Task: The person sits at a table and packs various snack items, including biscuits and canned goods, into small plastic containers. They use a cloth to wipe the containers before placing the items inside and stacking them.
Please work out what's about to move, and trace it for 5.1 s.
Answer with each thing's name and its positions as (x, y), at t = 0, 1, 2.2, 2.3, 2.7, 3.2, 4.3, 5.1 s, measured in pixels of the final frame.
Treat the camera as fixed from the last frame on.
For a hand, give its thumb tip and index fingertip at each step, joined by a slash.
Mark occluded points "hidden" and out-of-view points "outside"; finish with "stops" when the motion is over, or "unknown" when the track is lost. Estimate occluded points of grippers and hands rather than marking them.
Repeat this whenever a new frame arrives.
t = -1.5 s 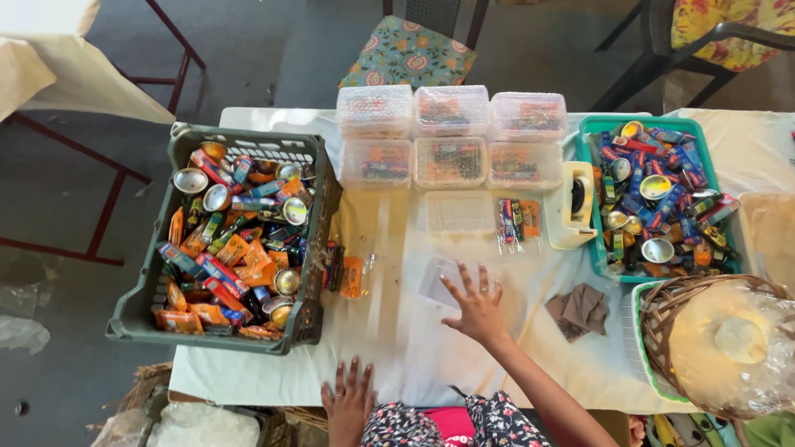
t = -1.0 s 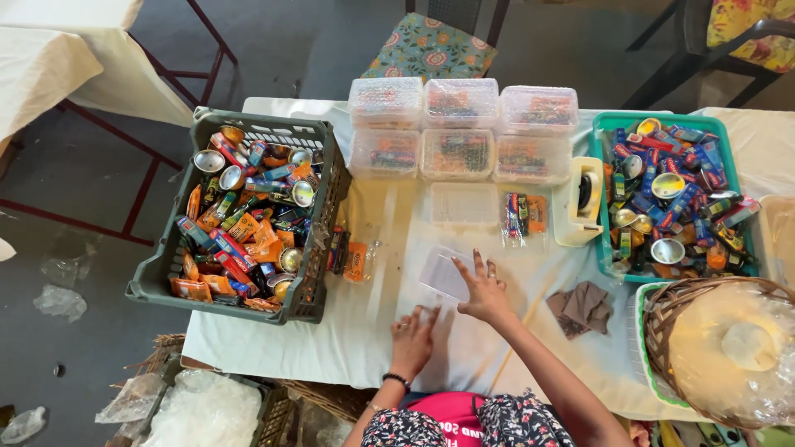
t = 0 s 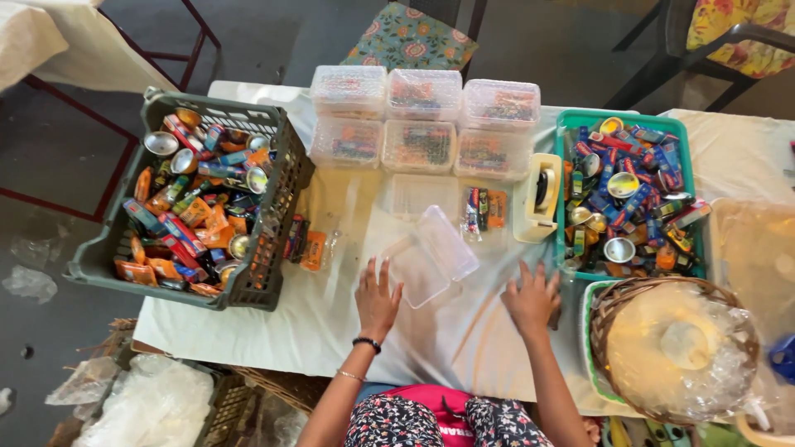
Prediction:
clear hinged plastic box: (430, 258) (416, 272) (414, 266) (416, 268) (413, 268) (414, 267) stops
brown wiping cloth: (542, 304) (414, 279) (424, 252) (416, 280) (435, 257) (408, 267) (428, 299) (444, 302)
left hand: (400, 285)/(384, 261) (391, 287)/(389, 273) (402, 308)/(391, 281) (399, 307)/(390, 282) (400, 306)/(390, 280) (397, 302)/(389, 280) (401, 296)/(409, 263) (398, 285)/(393, 263)
right hand: (512, 280)/(523, 261) (402, 313)/(402, 296) (392, 279)/(415, 250) (388, 316)/(402, 279) (403, 283)/(429, 251) (394, 302)/(393, 275) (418, 280)/(432, 276) (436, 304)/(432, 301)

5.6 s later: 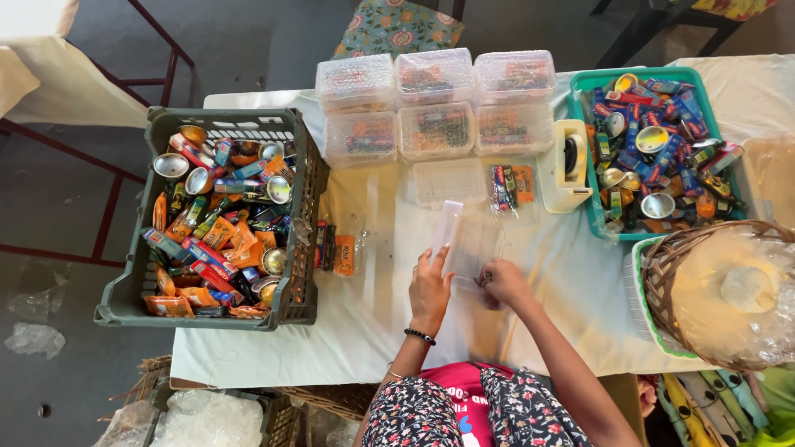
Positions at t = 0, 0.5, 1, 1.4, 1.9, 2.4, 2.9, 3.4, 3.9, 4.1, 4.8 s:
brown wiping cloth: (487, 286) (465, 270) (459, 276) (459, 233) (458, 283) (471, 271) (465, 280) (470, 275) (476, 241) (471, 264) (490, 230)
left hand: (453, 275)/(445, 244) (450, 273)/(438, 243) (439, 240)/(430, 205) (429, 250)/(447, 212) (424, 243)/(431, 204) (434, 243)/(450, 204) (432, 248)/(446, 209) (431, 252)/(439, 212) (433, 255)/(442, 212) (433, 256)/(440, 212) (439, 257)/(447, 215)
right hand: (488, 283)/(482, 280) (462, 288)/(458, 257) (458, 280)/(459, 271) (456, 236)/(457, 238) (460, 290)/(457, 289) (475, 274)/(481, 269) (462, 292)/(462, 284) (462, 289)/(463, 272) (472, 248)/(466, 245) (468, 279)/(459, 275) (483, 237)/(476, 235)

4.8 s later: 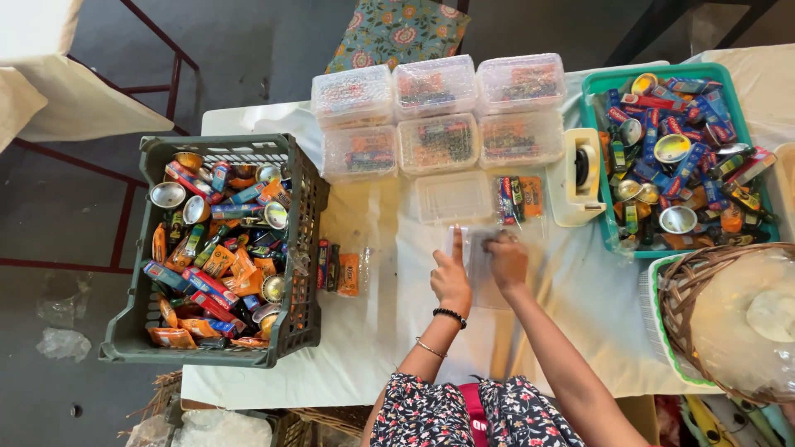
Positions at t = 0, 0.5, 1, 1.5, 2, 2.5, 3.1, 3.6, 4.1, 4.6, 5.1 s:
brown wiping cloth: (498, 241) (492, 295) (515, 267) (453, 281) (442, 299) (451, 262) (451, 253) (452, 253) (461, 253) (450, 298) (452, 303)
left hand: (446, 269)/(452, 227) (441, 269)/(430, 225) (452, 300)/(409, 257) (452, 327)/(426, 257) (440, 329)/(438, 250) (443, 330)/(444, 252) (445, 324)/(440, 246) (448, 326)/(438, 247) (437, 287)/(427, 255) (435, 325)/(425, 252) (437, 325)/(425, 249)
right hand: (491, 248)/(484, 246) (493, 304)/(481, 299) (507, 277)/(499, 272) (445, 296)/(437, 294) (447, 315)/(444, 319) (448, 281)/(446, 278) (451, 270)/(444, 255) (447, 265)/(444, 251) (449, 263)/(452, 251) (448, 314)/(454, 300) (453, 303)/(456, 300)

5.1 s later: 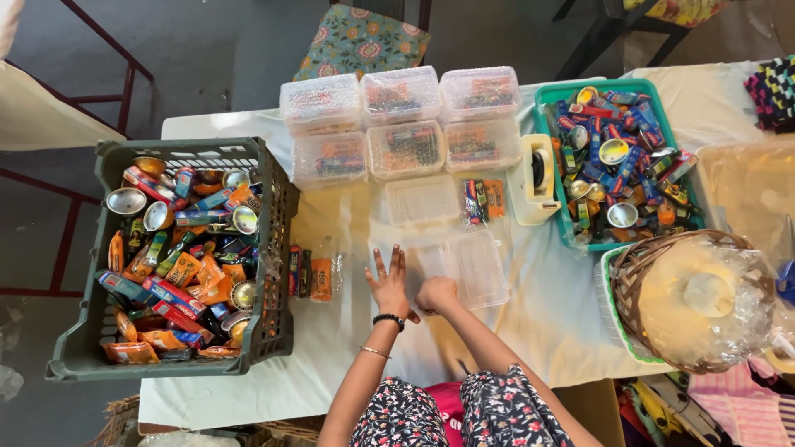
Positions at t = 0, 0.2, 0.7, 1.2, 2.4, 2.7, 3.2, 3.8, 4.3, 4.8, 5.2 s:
brown wiping cloth: (427, 302) (420, 305) (417, 283) (417, 283) (417, 256) (425, 291) (420, 258) (440, 301) (584, 284) stops
clear packet of colourful mini items: (314, 276) (314, 276) (314, 276) (314, 276) (314, 276) (314, 276) (314, 276) (314, 276) (324, 274) (350, 283) (352, 282)
left hand: (414, 324)/(400, 249) (410, 319)/(401, 251) (416, 321)/(398, 252) (417, 323)/(402, 253) (419, 321)/(397, 249) (423, 320)/(398, 250) (424, 324)/(398, 252) (421, 321)/(406, 255) (343, 291)/(349, 301) (375, 297)/(377, 307) (381, 321)/(381, 306)
right hand: (428, 302)/(431, 300) (419, 319)/(423, 317) (442, 252)/(441, 253) (441, 252)/(445, 245) (412, 299)/(404, 272) (453, 303)/(433, 311) (424, 284)/(416, 263) (447, 304)/(442, 298) (530, 288)/(522, 264) (367, 286)/(367, 294) (371, 287)/(366, 278)

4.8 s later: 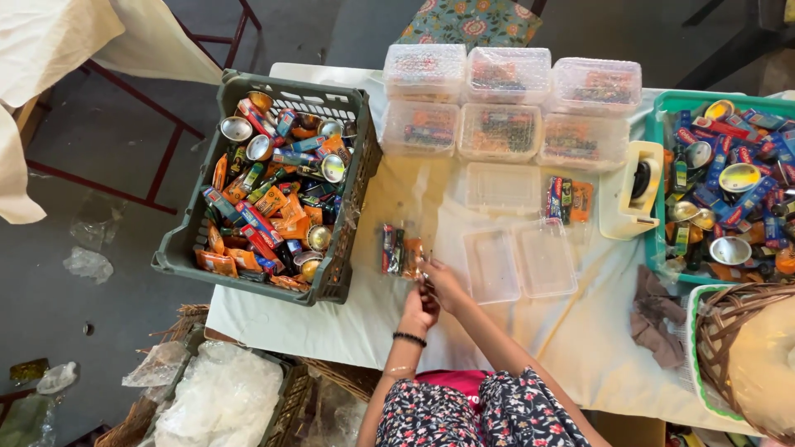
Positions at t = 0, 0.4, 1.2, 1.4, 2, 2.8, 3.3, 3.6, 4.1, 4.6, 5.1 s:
clear hinged plastic box: (519, 262) (519, 262) (519, 262) (519, 262) (519, 262) (509, 260) (478, 258) (476, 256) (475, 253) (472, 260) (426, 213)
clear packet of colourful mini items: (404, 253) (408, 252) (485, 257) (484, 257) (476, 257) (475, 264) (469, 261) (469, 261) (469, 261) (469, 261) (425, 215)
left hand: (420, 274)/(421, 284) (425, 296)/(428, 282) (474, 263)/(475, 261) (475, 265)/(473, 264) (469, 271)/(458, 244) (456, 281)/(457, 249) (437, 259)/(444, 258) (446, 248)/(435, 244) (454, 247)/(448, 243) (448, 251)/(443, 248) (397, 218)/(399, 219)
right hand: (419, 260)/(416, 267) (422, 262)/(419, 252) (498, 269)/(496, 258) (512, 268)/(509, 258) (500, 271)/(502, 259) (490, 289)/(497, 254) (477, 278)/(482, 266) (440, 285)/(473, 253) (449, 277)/(468, 255) (446, 285)/(467, 259) (498, 313)/(505, 287)

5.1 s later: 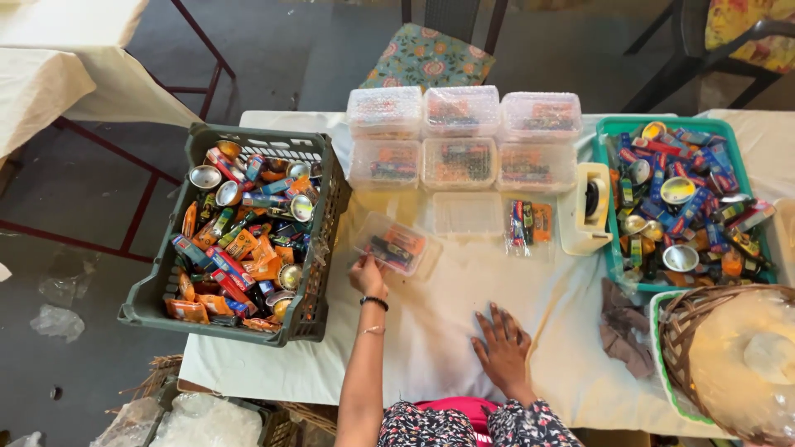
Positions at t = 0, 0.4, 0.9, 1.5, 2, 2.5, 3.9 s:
clear hinged plastic box: (396, 245) (384, 184) (381, 153) stops
clear packet of colourful mini items: (396, 246) (389, 187) (385, 155) stops
clear hinged plastic box: (468, 215) (468, 215) (468, 215) (459, 208) (465, 233) (452, 246) (459, 260)
clear packet of colourful mini items: (529, 225) (529, 225) (529, 225) (529, 225) (529, 225) (529, 235) (465, 298)
left hand: (371, 249)/(372, 250) (364, 197)/(368, 203) (364, 165)/(365, 175) (450, 239)/(455, 206) (442, 219)/(438, 213) (419, 258)/(423, 260) (428, 265)/(429, 262)
right hand: (474, 339)/(479, 313) (476, 336)/(479, 309) (472, 338)/(477, 310) (467, 334)/(471, 306) (520, 261)/(518, 262) (533, 250)/(536, 252) (490, 284)/(491, 279)

